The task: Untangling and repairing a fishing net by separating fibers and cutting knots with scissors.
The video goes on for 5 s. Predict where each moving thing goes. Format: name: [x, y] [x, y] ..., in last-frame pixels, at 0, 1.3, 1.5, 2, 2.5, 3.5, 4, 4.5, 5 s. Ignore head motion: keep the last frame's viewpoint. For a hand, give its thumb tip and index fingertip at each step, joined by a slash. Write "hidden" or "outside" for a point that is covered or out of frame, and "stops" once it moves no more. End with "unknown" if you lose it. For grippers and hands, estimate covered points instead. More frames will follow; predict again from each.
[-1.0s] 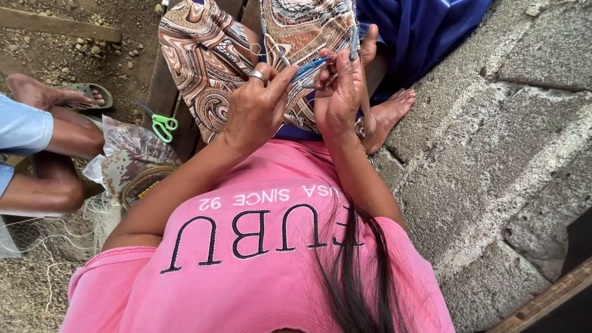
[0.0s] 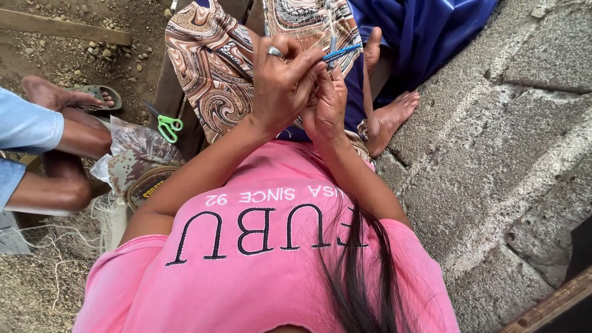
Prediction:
blue netting needle: [337, 54] hidden hidden hidden [167, 4] [368, 168] [371, 161] [337, 130] [290, 91]
fishing net with weighted cord: [322, 44] [317, 52] [318, 52] [322, 50] [330, 47] [330, 47] [334, 44] [332, 46] [326, 37]
left hand: [322, 64]/[322, 48] outside/[77, 54] outside/[77, 30] outside/[77, 15] [160, 12]/[168, 4] [346, 163]/[364, 145] [352, 159]/[371, 147] [318, 136]/[330, 121] [277, 107]/[280, 94]
right hand: [320, 68]/[320, 52] [307, 76]/[323, 56] [308, 78]/[325, 55] [313, 75]/[328, 52] [341, 55]/[359, 36] [329, 70]/[369, 29] [337, 66]/[368, 28] [343, 52]/[369, 29] [339, 41]/[347, 34]

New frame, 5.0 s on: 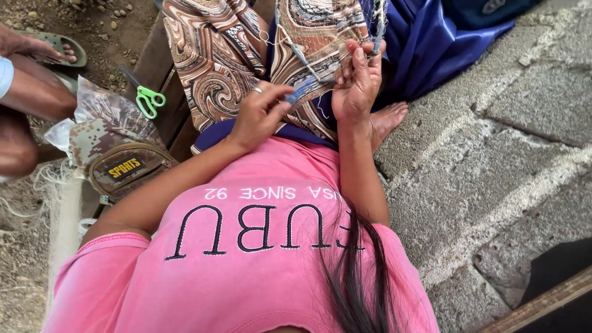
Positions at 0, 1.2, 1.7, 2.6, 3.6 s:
blue netting needle: [300, 91] [250, 102] [250, 102] hidden hidden
green-handled scissors: [145, 95] [145, 94] [150, 65] [302, 68] [305, 61]
fishing net with weighted cord: [347, 44] [321, 38] [327, 42] [330, 36] [330, 37]
left hand: [287, 105]/[293, 93] [152, 106]/[141, 102] [161, 77]/[156, 69] [284, 82]/[280, 76] [294, 74]/[290, 64]
right hand: [359, 51]/[368, 47] [329, 47]/[335, 47] [337, 47]/[370, 43] [343, 49]/[372, 44] [337, 51]/[382, 45]

